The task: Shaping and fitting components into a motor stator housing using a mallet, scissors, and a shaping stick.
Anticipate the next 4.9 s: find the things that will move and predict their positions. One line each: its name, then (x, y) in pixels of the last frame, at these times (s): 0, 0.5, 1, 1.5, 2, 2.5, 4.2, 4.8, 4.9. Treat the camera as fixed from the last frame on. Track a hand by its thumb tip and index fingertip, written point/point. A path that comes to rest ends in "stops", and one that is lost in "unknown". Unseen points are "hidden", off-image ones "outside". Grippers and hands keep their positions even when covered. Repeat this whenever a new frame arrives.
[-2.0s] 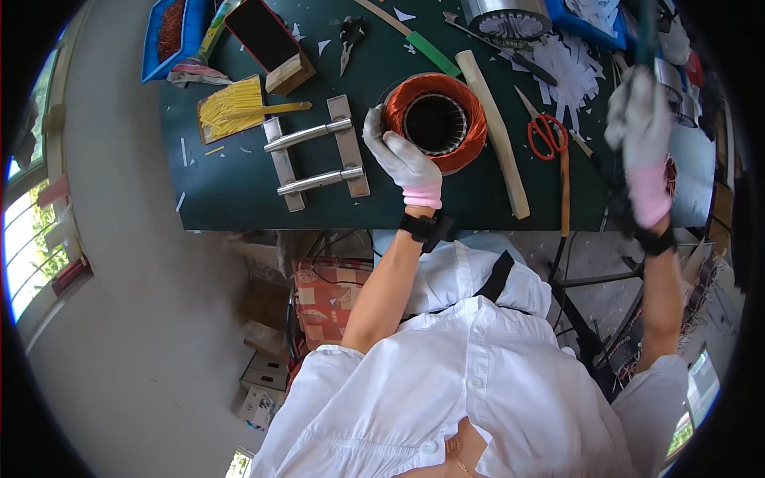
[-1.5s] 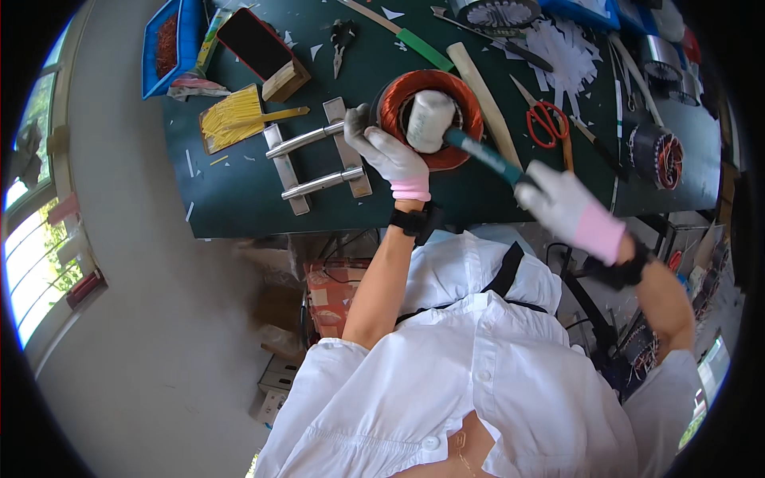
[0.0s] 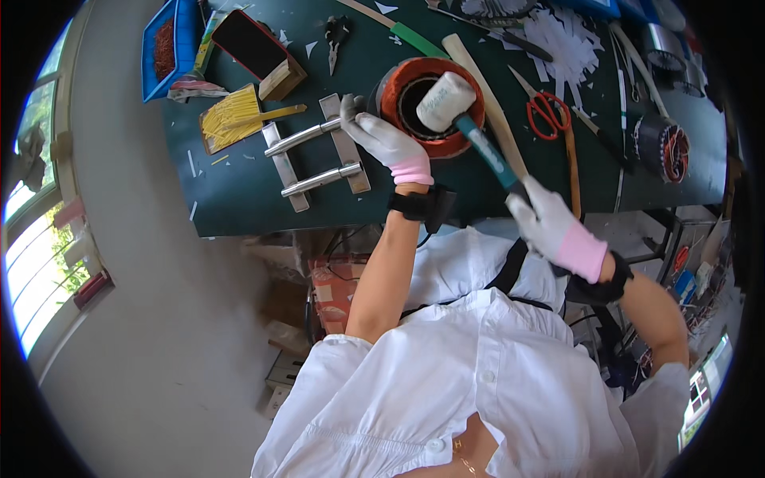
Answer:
white-headed mallet with teal handle: (471, 131) (476, 65) (521, 68) (564, 74) (470, 137) (517, 40) (592, 85) (553, 107) (562, 90)
motor stator with copper windings: (429, 108) (421, 114) (421, 113) (430, 109) (430, 104) (426, 118) (428, 125) (424, 131) (419, 131)
left hand: (352, 125)/(347, 110) (348, 127)/(346, 113) (358, 127)/(354, 112) (365, 121)/(358, 104) (357, 118)/(353, 99) (360, 130)/(355, 113) (364, 136)/(368, 117) (384, 130)/(368, 111) (388, 132)/(371, 106)
right hand: (544, 155)/(552, 153) (560, 118)/(569, 135) (623, 51)/(615, 70) (593, 88)/(587, 104) (531, 172)/(544, 175) (579, 100)/(582, 113) (574, 142)/(572, 124) (558, 154)/(568, 130) (520, 140)/(530, 108)

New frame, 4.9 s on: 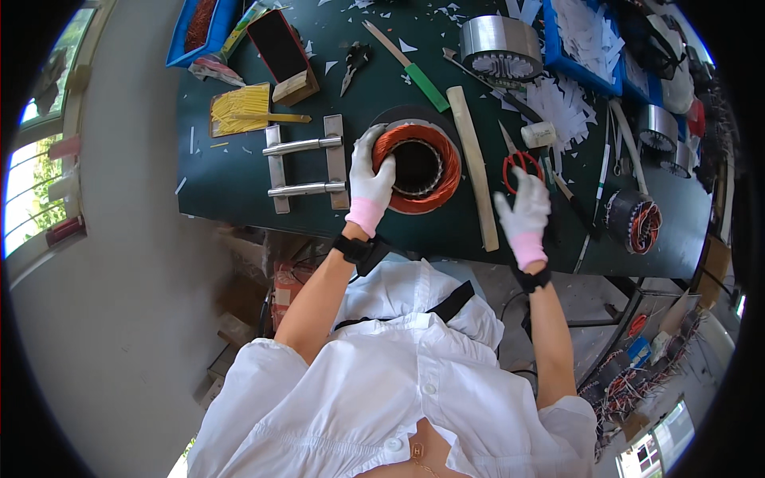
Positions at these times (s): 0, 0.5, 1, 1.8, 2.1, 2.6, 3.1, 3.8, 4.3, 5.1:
pale wooden shaping stick: (476, 167) (488, 173) (521, 160) (479, 156) (491, 152) (475, 174) (542, 147) (484, 162) (527, 151) (513, 177)
motor stator with copper windings: (416, 164) (416, 159) (410, 156) (408, 148) (413, 146) (409, 145) (417, 146) (425, 148) (424, 156) (417, 156)
left hand: (389, 157)/(381, 130) (363, 145)/(374, 129) (365, 116)/(393, 112) (357, 121)/(376, 109) (375, 117)/(383, 103) (382, 160)/(379, 116) (386, 153)/(383, 110) (393, 153)/(404, 112) (391, 153)/(407, 114) (349, 175)/(344, 151)
right hand: (504, 196)/(521, 170) (486, 184)/(502, 168) (499, 169)/(502, 171) (482, 177)/(489, 173) (486, 180)/(492, 173) (469, 187)/(477, 178) (500, 168)/(507, 162) (494, 182)/(497, 170) (499, 184)/(504, 171) (502, 187)/(515, 175)

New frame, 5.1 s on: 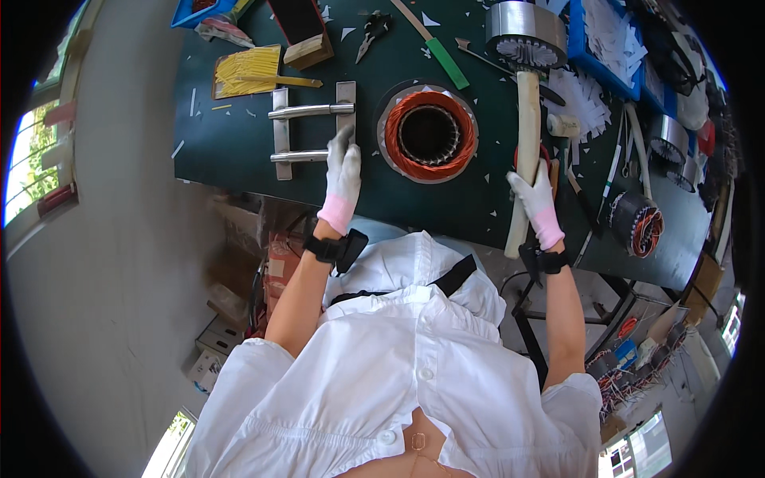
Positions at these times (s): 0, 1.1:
pale wooden shaping stick: (527, 163) (499, 185)
left hand: (356, 147)/(351, 123) (404, 153)/(378, 121)
right hand: (510, 172)/(524, 161) (492, 200)/(517, 178)

